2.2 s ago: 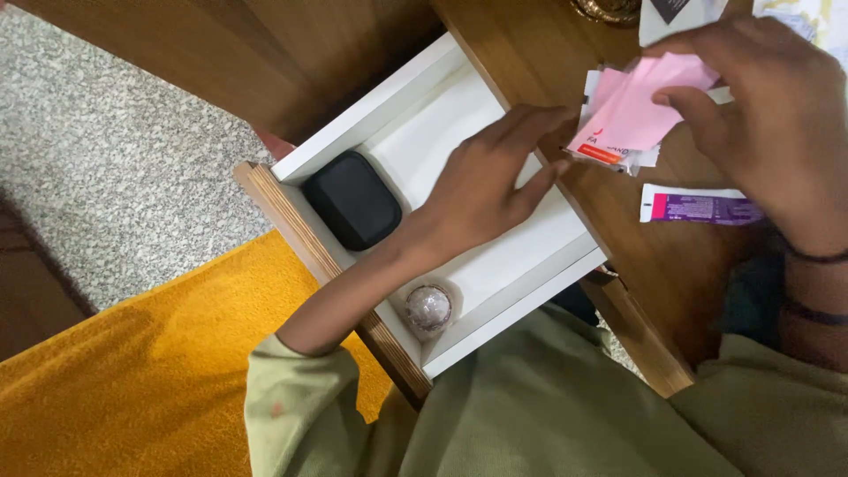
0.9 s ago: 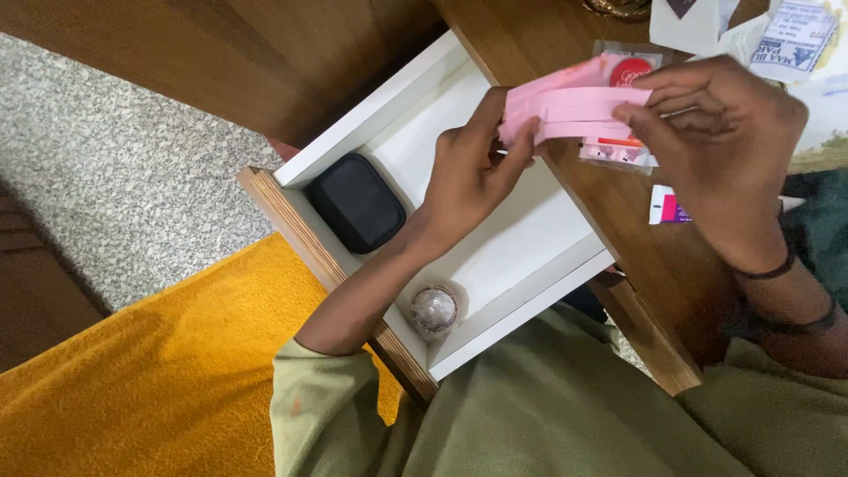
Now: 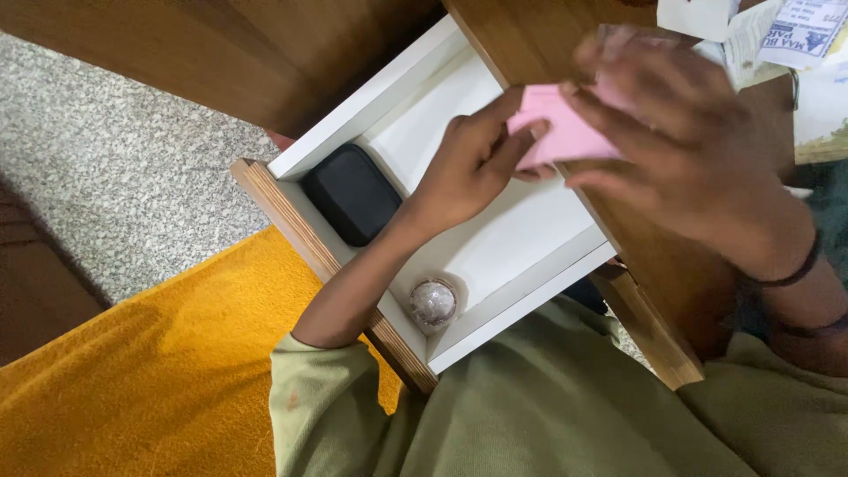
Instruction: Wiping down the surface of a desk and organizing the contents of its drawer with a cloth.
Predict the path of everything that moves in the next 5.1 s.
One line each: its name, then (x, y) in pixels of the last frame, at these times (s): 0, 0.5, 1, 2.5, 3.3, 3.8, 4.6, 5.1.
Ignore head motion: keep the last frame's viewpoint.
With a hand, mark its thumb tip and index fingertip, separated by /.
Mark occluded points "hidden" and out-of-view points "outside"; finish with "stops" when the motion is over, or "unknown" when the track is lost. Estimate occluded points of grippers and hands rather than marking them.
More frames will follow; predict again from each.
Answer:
stack of pink paper slips: (563, 126) (576, 135) (566, 154) (556, 171) (498, 272) (427, 226) (396, 245) (395, 248)
left hand: (538, 127)/(550, 100) (566, 187)/(559, 58) (559, 173)/(561, 95) (566, 172)/(574, 89) (450, 80)/(411, 5) (345, 92)/(347, 99) (345, 92)/(349, 100) (341, 83)/(357, 87)
right hand: (575, 168)/(577, 85) (558, 196)/(582, 74) (547, 227)/(582, 88) (546, 238)/(567, 109) (482, 319)/(485, 214) (401, 259)/(413, 176) (418, 243)/(406, 206) (581, 174)/(621, 118)

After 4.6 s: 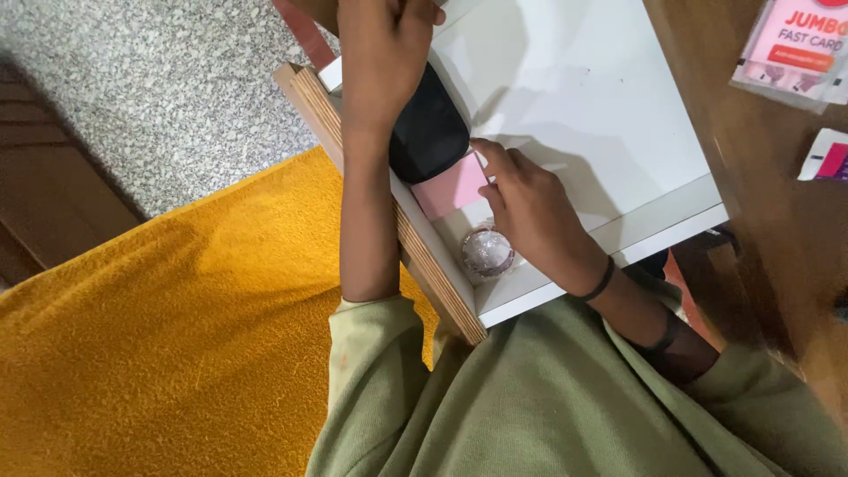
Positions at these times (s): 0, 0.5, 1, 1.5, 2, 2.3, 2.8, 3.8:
Good Knight card packet: (802, 37) (802, 37) (745, 47) (686, 120) (430, 134) (409, 144) (409, 134) (417, 133)
small white tag: outside outside outside (769, 33) (491, 55) (436, 74) (436, 67) (460, 67)
right hand: (484, 189)/(477, 143) (716, 122)/(808, 46) (691, 113)/(764, 63) (726, 161)/(742, 115) (476, 149)/(448, 135) (463, 165)/(405, 136) (443, 162)/(431, 127) (499, 82)/(482, 66)

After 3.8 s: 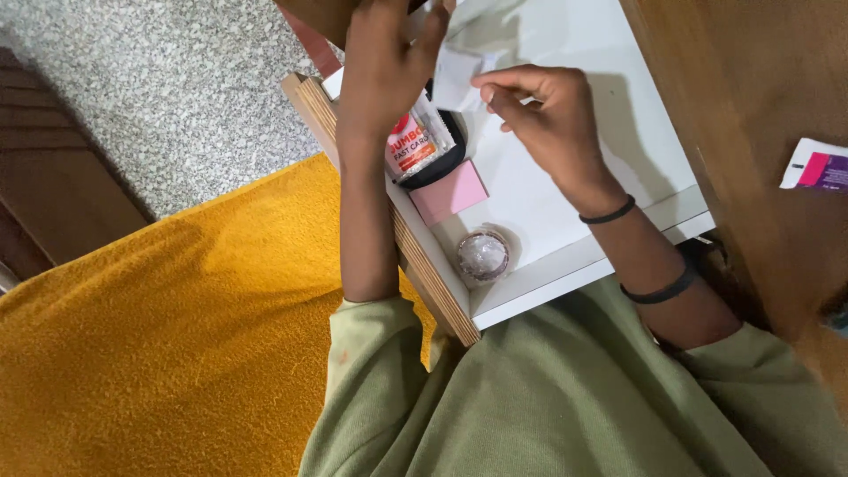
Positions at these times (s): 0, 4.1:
small white tag: (456, 77) (444, 193)
purple and white tube: (819, 167) (472, 216)
right hand: (492, 90)/(476, 76) (491, 200)/(486, 182)

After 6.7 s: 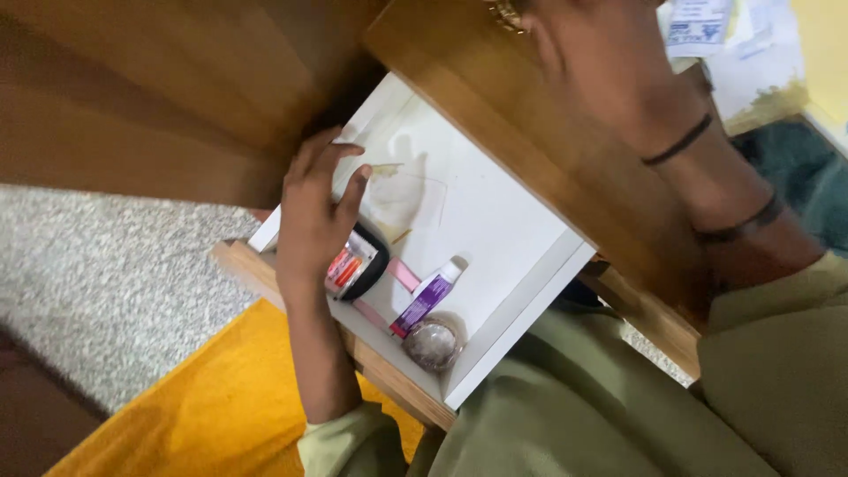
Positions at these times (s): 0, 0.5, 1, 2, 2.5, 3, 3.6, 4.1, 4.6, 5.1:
bunch of gold bangles: (507, 13) (507, 13) (507, 13) (507, 13) (527, 29) (456, 101) (444, 228) (486, 254) (468, 291) (469, 299)
left hand: (364, 171)/(356, 151) (357, 171)/(347, 154) (353, 171)/(345, 156) (354, 168)/(348, 153) (355, 168)/(349, 153) (401, 177)/(400, 159) (426, 221)/(440, 189) (447, 284)/(437, 244) (430, 275)/(435, 251) (449, 227)/(439, 220)

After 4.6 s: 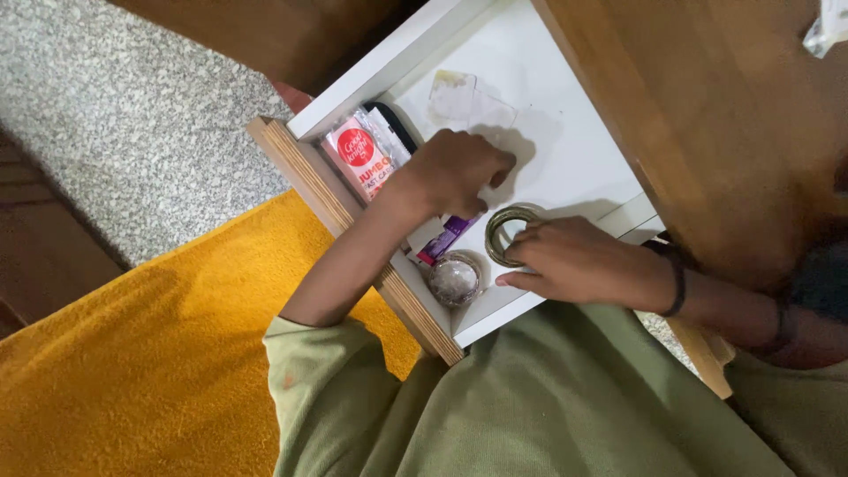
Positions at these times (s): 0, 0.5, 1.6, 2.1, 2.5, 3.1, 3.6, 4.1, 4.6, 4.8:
bundle of printed receipts and papers: (828, 29) (828, 29) outside outside (614, 132) (496, 129) (517, 124) (511, 118) (520, 101) (521, 99)
black hair clip: hidden hidden outside outside outside outside outside (833, 53) (796, 69) (785, 79)
left hand: (476, 209)/(489, 185) (517, 160)/(507, 149) (524, 157)/(515, 151) (519, 156)/(512, 151) (442, 46)/(452, 46) (467, 101)/(455, 111) (496, 164)/(501, 133) (489, 178)/(508, 133) (504, 180)/(525, 113) (505, 174)/(526, 110)
right hand: (507, 281)/(524, 263) (531, 249)/(525, 209) outside outside (633, 117)/(629, 74) (502, 119)/(489, 46) outside/(833, 1) outside (820, 61)/(815, 28) (796, 85)/(840, 7)

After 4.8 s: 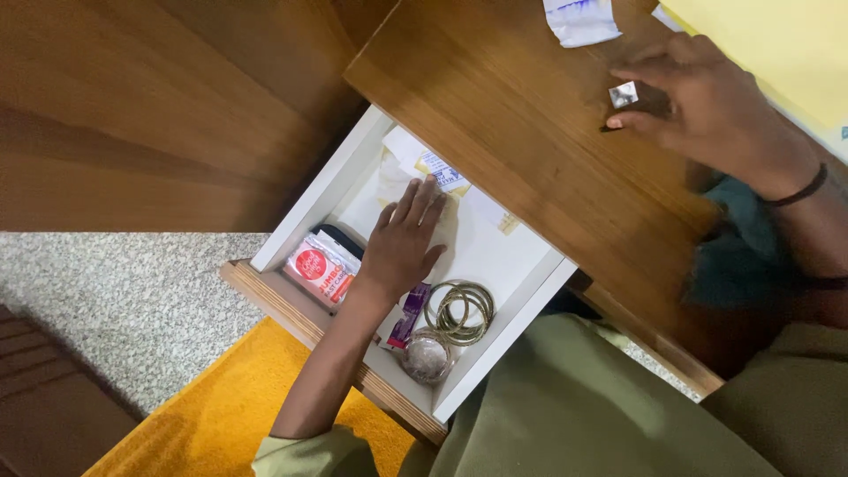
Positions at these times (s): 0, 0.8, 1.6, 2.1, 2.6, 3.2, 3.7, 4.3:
small white slip with blue print: (582, 21) (582, 21) (495, 169) (460, 205) (465, 212) (465, 212) hidden hidden
small silver square packet: (623, 94) (632, 23) (514, 192) (496, 197) (479, 202) hidden hidden hidden
black hair clip: (615, 126) (614, 26) (517, 146) (472, 201) (479, 195) hidden hidden hidden
white drawer with wooden front: (401, 276) (401, 276) (401, 276) (401, 276) (415, 263) (390, 278) (371, 324) (386, 318)
teal cloth: (742, 245) (742, 245) (742, 245) (742, 245) (729, 257) (538, 212) (379, 273) (411, 446)
left hand: (441, 249)/(439, 196) (438, 236)/(433, 197) (418, 216)/(403, 172) (370, 189)/(360, 161) (303, 302)/(240, 289) (297, 312)/(255, 292) (292, 324)/(254, 299) (341, 296)/(305, 264)
right hand: (618, 130)/(620, 75) (628, 34)/(621, 25) (546, 202)/(516, 184) (494, 247)/(473, 221) (745, 254)/(748, 254) (556, 235)/(575, 172) (403, 223)/(417, 189) (474, 399)/(444, 360)

